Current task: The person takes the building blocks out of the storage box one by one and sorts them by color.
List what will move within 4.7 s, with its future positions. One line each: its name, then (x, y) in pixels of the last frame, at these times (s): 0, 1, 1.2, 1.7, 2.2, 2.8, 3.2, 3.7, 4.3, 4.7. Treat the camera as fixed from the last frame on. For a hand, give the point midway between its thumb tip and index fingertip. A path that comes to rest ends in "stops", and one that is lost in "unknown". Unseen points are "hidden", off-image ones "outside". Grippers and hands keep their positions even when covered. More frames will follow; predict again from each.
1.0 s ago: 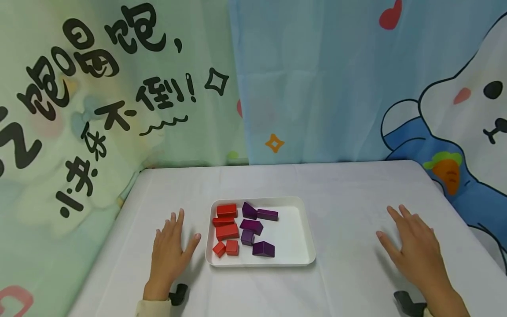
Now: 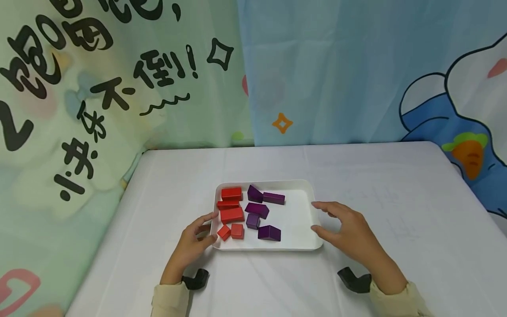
purple peaked wedge block: (269, 233) (271, 230) (283, 220) (320, 188) (332, 188) stops
slim dark purple bar block: (274, 198) (274, 198) (274, 198) (274, 198) (274, 198) (274, 198) (274, 198) (274, 197) (296, 190) (334, 182)
right hand: (325, 212) (287, 227) (297, 218) (333, 188) (346, 185) (329, 177) (298, 184) (292, 194) (314, 188) (350, 180)

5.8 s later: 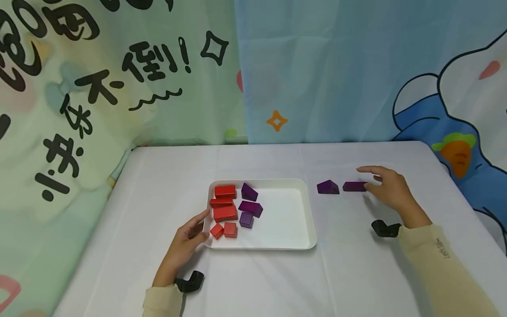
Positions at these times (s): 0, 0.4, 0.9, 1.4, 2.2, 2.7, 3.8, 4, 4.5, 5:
bright purple tapered block: (250, 208) (250, 208) (250, 208) (250, 207) (273, 188) (322, 181) (382, 186) stops
right hand: (369, 177) (332, 175) (283, 191) (270, 206) (295, 186) (342, 178) (399, 183) (398, 183) (369, 179) (304, 200)

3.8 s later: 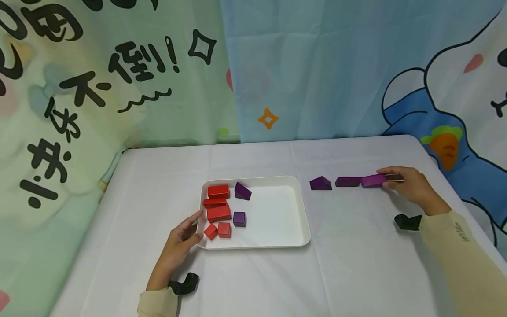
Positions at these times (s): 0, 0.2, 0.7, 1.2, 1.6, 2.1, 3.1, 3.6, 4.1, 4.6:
small chunky purple block: (239, 219) (239, 219) (239, 219) (239, 219) (239, 219) (238, 218) (309, 188) (380, 170) (396, 179) (396, 182)
right hand: (390, 177) (389, 178) (360, 174) (296, 197) (264, 206) (256, 213) (324, 184) (390, 166) (406, 175) (406, 178)

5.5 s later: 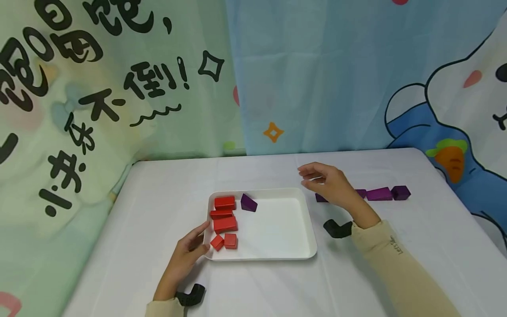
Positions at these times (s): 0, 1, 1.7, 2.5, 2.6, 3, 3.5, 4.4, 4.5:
dark purple triangular block: (249, 203) (248, 202) (298, 185) (409, 180) (418, 182) (421, 189) (416, 191) stops
right hand: (313, 176) (266, 201) (313, 185) (417, 181) (425, 183) (429, 189) (427, 183) (319, 206) (308, 211)

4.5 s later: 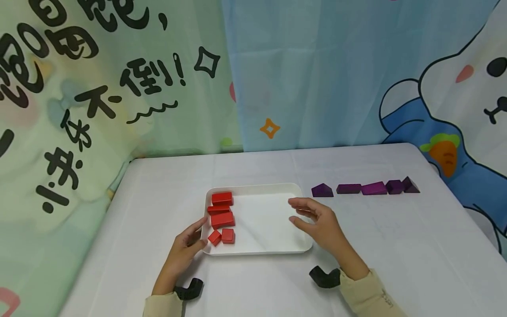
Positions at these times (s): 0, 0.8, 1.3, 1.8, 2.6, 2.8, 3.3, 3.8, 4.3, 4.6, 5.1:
red cube block: (228, 236) (228, 236) (231, 234) (277, 220) (324, 207) stops
right hand: (304, 206) (249, 227) (248, 231) (290, 215) (335, 202) (336, 203) (334, 200) (290, 212) (248, 229) (237, 227) (237, 231)

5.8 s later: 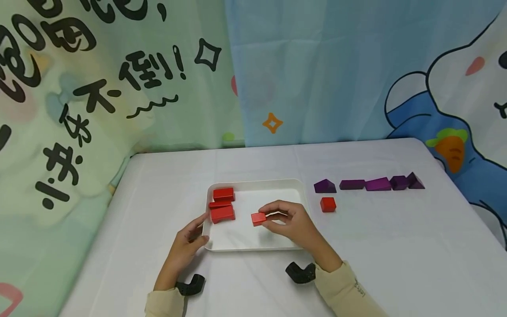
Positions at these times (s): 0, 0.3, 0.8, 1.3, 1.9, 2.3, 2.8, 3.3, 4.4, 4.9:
small red block: (258, 218) (293, 210) (335, 198) (348, 203) (347, 204) (347, 204) (347, 204) (347, 204) (347, 204) hidden
large red rectangular block: (223, 214) (223, 214) (223, 214) (223, 214) (223, 214) (223, 214) (223, 214) (223, 214) (241, 202) (293, 188)
right hand: (278, 214) (310, 206) (350, 195) (361, 198) (360, 191) (313, 189) (269, 191) (251, 207) (266, 195) (315, 185)

